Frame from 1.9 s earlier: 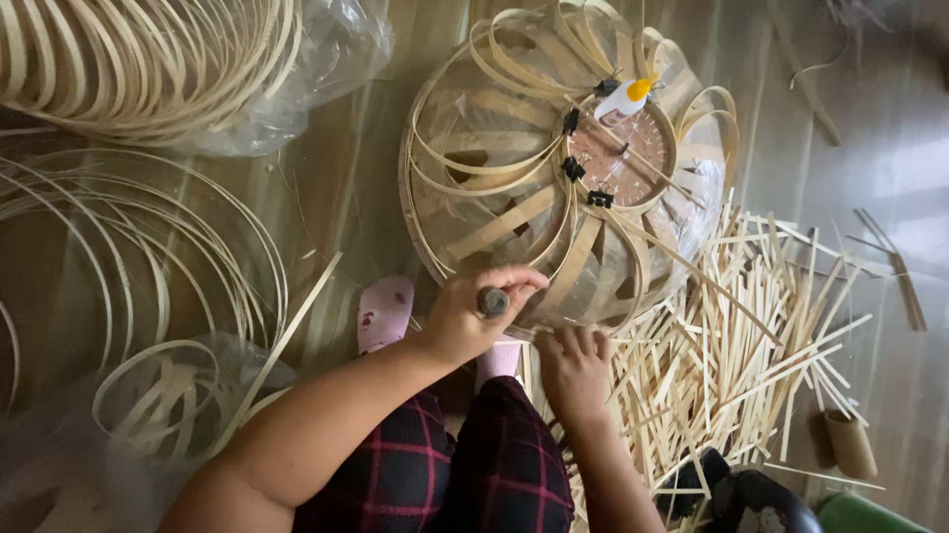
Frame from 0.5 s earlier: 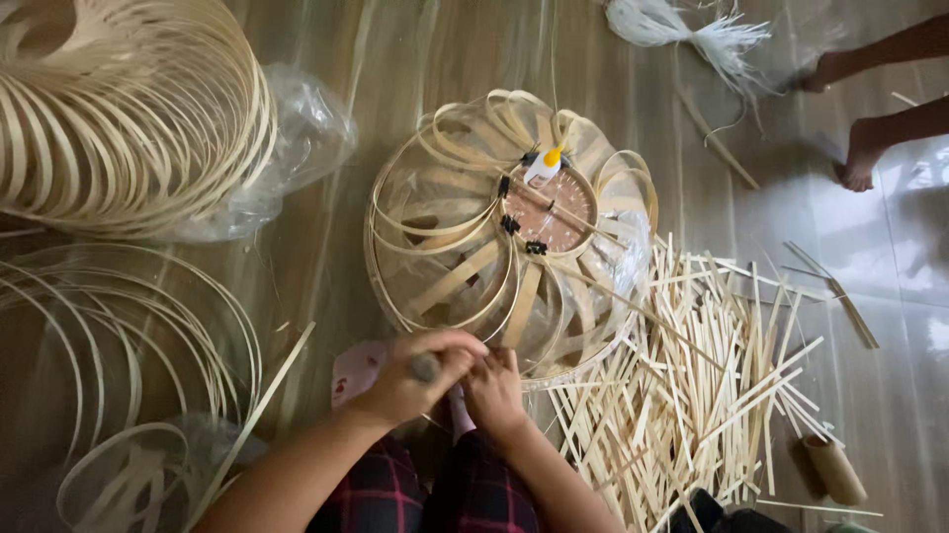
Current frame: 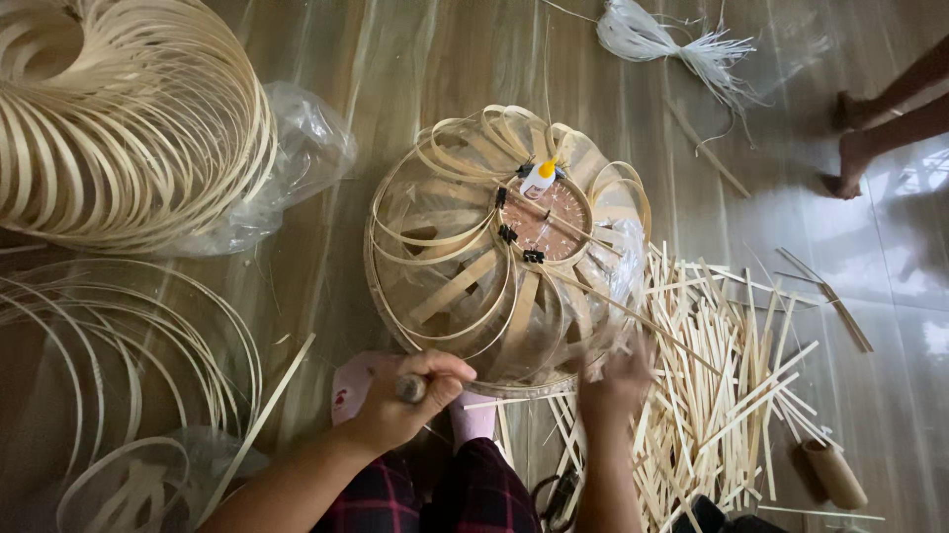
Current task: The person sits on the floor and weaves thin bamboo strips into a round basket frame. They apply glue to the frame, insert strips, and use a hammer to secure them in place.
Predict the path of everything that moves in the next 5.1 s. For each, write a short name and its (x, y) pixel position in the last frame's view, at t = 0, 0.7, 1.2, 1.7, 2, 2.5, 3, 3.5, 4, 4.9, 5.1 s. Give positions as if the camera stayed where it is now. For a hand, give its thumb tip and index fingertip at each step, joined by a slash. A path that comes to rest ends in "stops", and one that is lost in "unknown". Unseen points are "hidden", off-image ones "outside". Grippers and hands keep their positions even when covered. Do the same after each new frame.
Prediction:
round bamboo basket frame: (509, 252) (510, 252) (511, 229) stops
wooden-handled knife: (412, 389) (419, 396) (417, 399) (425, 383) (432, 366) (440, 391) (461, 342) (412, 312) (413, 317) (464, 353) (453, 345)
left hand: (455, 387)/(464, 377) (466, 402)/(476, 391) (470, 403)/(475, 393) (475, 386)/(480, 377) (478, 371)/(484, 359) (487, 391)/(488, 379) (504, 351)/(511, 349) (448, 293)/(448, 285) (451, 297)/(451, 286) (502, 343)/(506, 332) (492, 331)/(495, 322)
right hand: (577, 347)/(596, 336) (640, 360)/(659, 350) (522, 411)/(525, 412) (526, 405)/(530, 402) (512, 402)/(517, 398) (479, 397)/(478, 389) (479, 395)/(480, 393) (494, 381)/(494, 379) (494, 381)/(495, 380) (485, 382)/(487, 379) (480, 384)/(485, 380)

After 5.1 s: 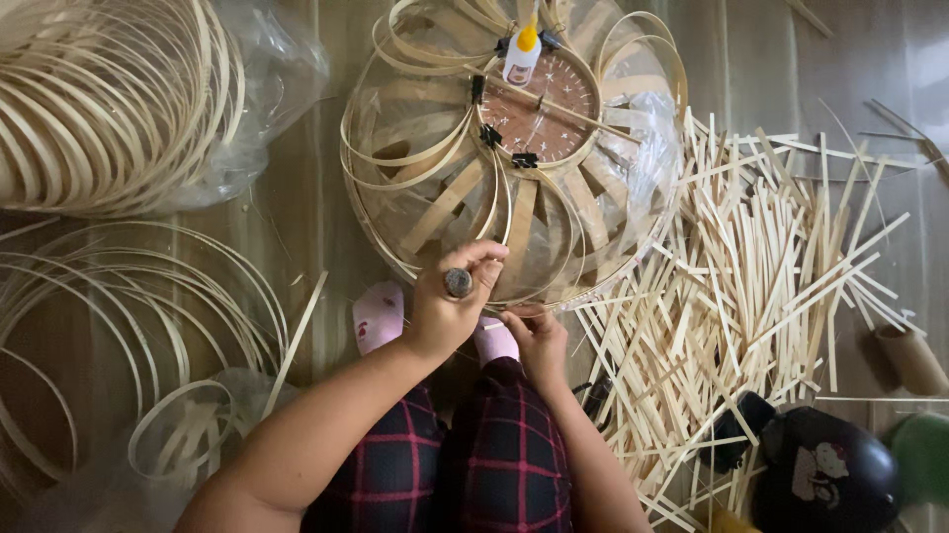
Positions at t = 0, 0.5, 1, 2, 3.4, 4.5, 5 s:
round bamboo basket frame: (513, 144) (518, 152) (540, 148) (526, 149) (491, 189) (454, 164) (446, 161)
wooden-handled knife: (457, 283) (507, 344) (649, 362) (682, 387) hidden (560, 409) (560, 409)
left hand: (499, 264)/(502, 253) (554, 345)/(558, 335) (469, 333)/(487, 306) (439, 326)/(464, 296) (362, 274)/(362, 262) (336, 275)/(325, 261) (329, 282)/(320, 268)
right hand: (506, 316)/(512, 312) (528, 344)/(529, 329) (577, 338)/(578, 331) (654, 370)/(650, 363) (541, 315)/(547, 285) (582, 360)/(581, 362) (591, 300)/(598, 289)

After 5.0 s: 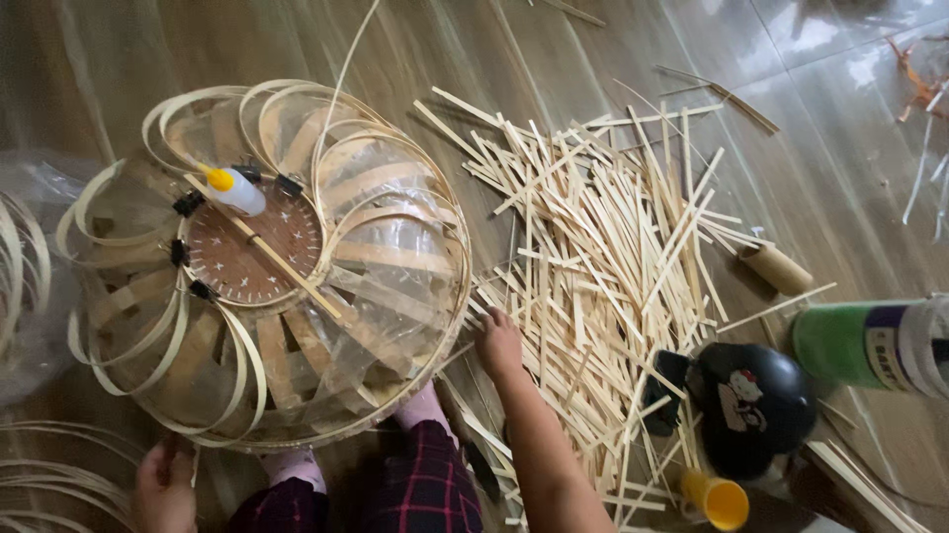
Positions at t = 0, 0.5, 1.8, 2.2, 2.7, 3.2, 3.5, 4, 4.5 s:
round bamboo basket frame: (267, 264) (279, 273) (285, 313) stops
short flat bamboo strip: hidden hidden hidden (385, 407) (366, 377) (364, 388) (376, 397) (371, 392) (392, 344)
left hand: (181, 449)/(171, 436) (179, 452)/(172, 442) (389, 436)/(385, 423) (354, 387)/(358, 381) (326, 363)/(333, 348) (326, 370)/(328, 350) (320, 389)/(330, 384) (316, 388)/(317, 384) (353, 368)/(351, 338)
right hand: (476, 332)/(479, 317) (492, 326)/(503, 318) (396, 462)/(399, 438) (397, 437)/(403, 418) (400, 412)/(403, 395) (399, 422)/(400, 406) (416, 402)/(411, 398) (405, 409)/(400, 392) (434, 365)/(430, 344)

